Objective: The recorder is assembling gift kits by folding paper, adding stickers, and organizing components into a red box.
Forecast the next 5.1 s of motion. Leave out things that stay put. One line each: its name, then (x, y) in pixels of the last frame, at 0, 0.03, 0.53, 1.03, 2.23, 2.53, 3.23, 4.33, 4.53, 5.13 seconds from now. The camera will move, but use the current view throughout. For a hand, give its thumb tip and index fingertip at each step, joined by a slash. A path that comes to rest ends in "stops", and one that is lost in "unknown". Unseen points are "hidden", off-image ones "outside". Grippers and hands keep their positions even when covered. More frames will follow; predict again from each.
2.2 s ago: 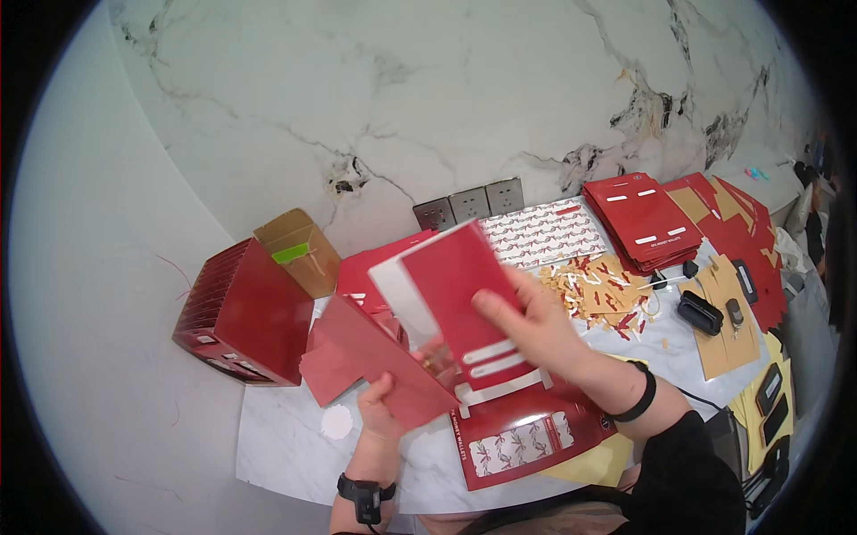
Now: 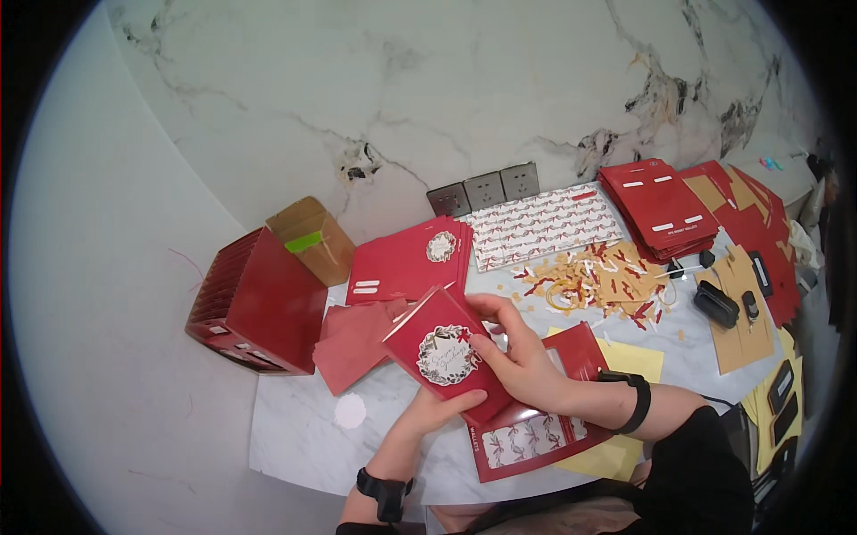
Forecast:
red greeting cards with white wreath decoration: (446, 358) (445, 359) (446, 328) (455, 331) (480, 321) (504, 342) (477, 328) (477, 330) (474, 331) (634, 298)
left hand: (481, 398)/(474, 352) (478, 395)/(473, 353) (442, 355)/(417, 321) (458, 354)/(437, 327) (459, 357)/(464, 342) (480, 374)/(485, 365) (452, 355)/(460, 335) (446, 354)/(457, 341) (443, 355)/(454, 340) (527, 402)/(531, 381)
right hand: (475, 339)/(473, 304) (475, 340)/(474, 300) (477, 333)/(474, 312) (488, 339)/(486, 316) (512, 320)/(494, 285) (523, 329)/(509, 301) (504, 308)/(490, 283) (506, 311)/(494, 285) (510, 315)/(498, 286) (667, 297)/(665, 271)

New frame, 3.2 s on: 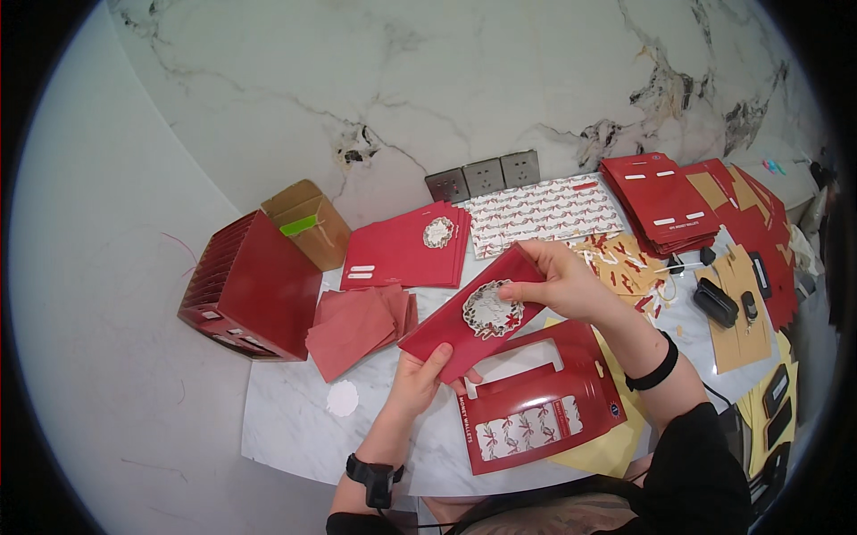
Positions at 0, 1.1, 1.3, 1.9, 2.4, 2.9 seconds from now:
red greeting cards with white wreath decoration: (475, 316) (474, 318) (472, 319) (634, 292) (630, 342) (619, 353)
left hand: (448, 343)/(457, 322) (443, 342)/(454, 329) (440, 343)/(451, 328) (523, 394)/(528, 372) (527, 386)/(529, 378) (527, 386)/(530, 378)
right hand: (504, 296)/(489, 271) (506, 299)/(494, 272) (509, 304)/(498, 274) (668, 293)/(667, 267) (658, 349)/(659, 332) (645, 362)/(643, 344)

